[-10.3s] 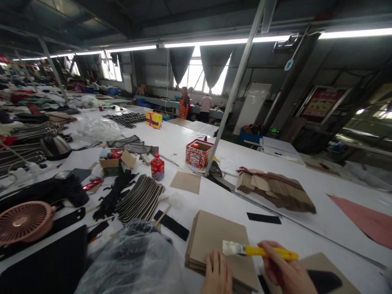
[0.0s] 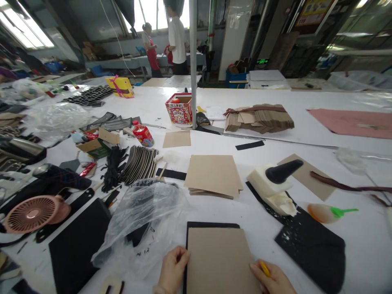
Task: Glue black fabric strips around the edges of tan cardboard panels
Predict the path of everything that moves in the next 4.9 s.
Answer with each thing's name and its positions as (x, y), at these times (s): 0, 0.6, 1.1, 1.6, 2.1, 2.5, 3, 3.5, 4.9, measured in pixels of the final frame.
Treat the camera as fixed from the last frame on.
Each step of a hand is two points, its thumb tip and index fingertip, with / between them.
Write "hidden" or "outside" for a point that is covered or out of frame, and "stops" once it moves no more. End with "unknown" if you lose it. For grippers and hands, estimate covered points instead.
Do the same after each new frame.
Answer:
yellow-handled glue brush: (264, 268) (254, 261) (253, 258) (254, 257) (254, 256) (254, 257) (253, 256) (250, 256) (204, 236)
tan cardboard panel: (220, 263) (218, 255) (221, 255) (223, 257) (217, 259) (218, 259) (222, 260) (220, 263) (206, 273)
left hand: (190, 250)/(188, 261) (187, 244)/(188, 255) (189, 245)/(189, 255) (190, 244)/(189, 255) (187, 247)/(188, 253) (186, 246)/(188, 253) (187, 244)/(187, 253) (187, 245)/(187, 252) (230, 282)/(217, 244)
right hand: (248, 261)/(260, 278) (246, 258)/(249, 271) (249, 261)/(249, 268) unknown

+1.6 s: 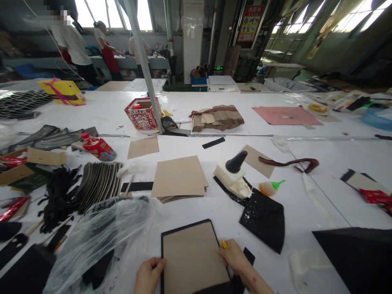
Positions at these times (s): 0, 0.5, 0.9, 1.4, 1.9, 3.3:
yellow-handled glue brush: (223, 245) (223, 244) (223, 245) (222, 245) (220, 245) (171, 246)
tan cardboard panel: (194, 258) (187, 263) (189, 263) (192, 262) (191, 266) (170, 286)
left hand: (163, 258)/(164, 270) (161, 262)/(164, 267) (161, 261)/(163, 268) (161, 259)/(162, 268) (161, 259)/(162, 267) (204, 280)/(190, 247)

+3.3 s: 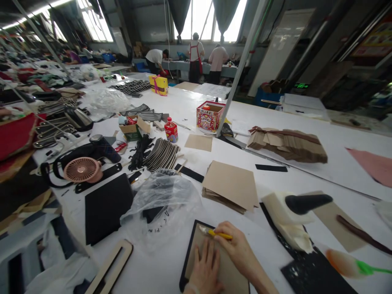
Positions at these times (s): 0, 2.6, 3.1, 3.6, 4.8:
yellow-handled glue brush: (217, 234) hidden hidden (261, 277) hidden
black fabric strip: hidden hidden hidden (175, 238) (222, 241)
left hand: (228, 287)/(221, 249) (168, 209)/(166, 206) unknown

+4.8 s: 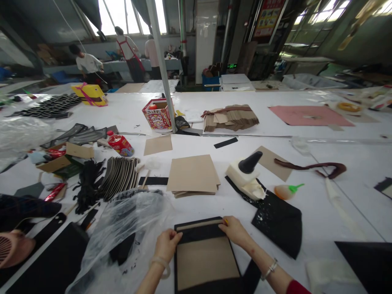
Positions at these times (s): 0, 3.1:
black fabric strip: (201, 233) (195, 239)
black fabric panel: (52, 261) outside
left hand: (179, 233)/(177, 241) (181, 289)/(180, 288)
right hand: (222, 225)/(225, 230) (238, 286)/outside

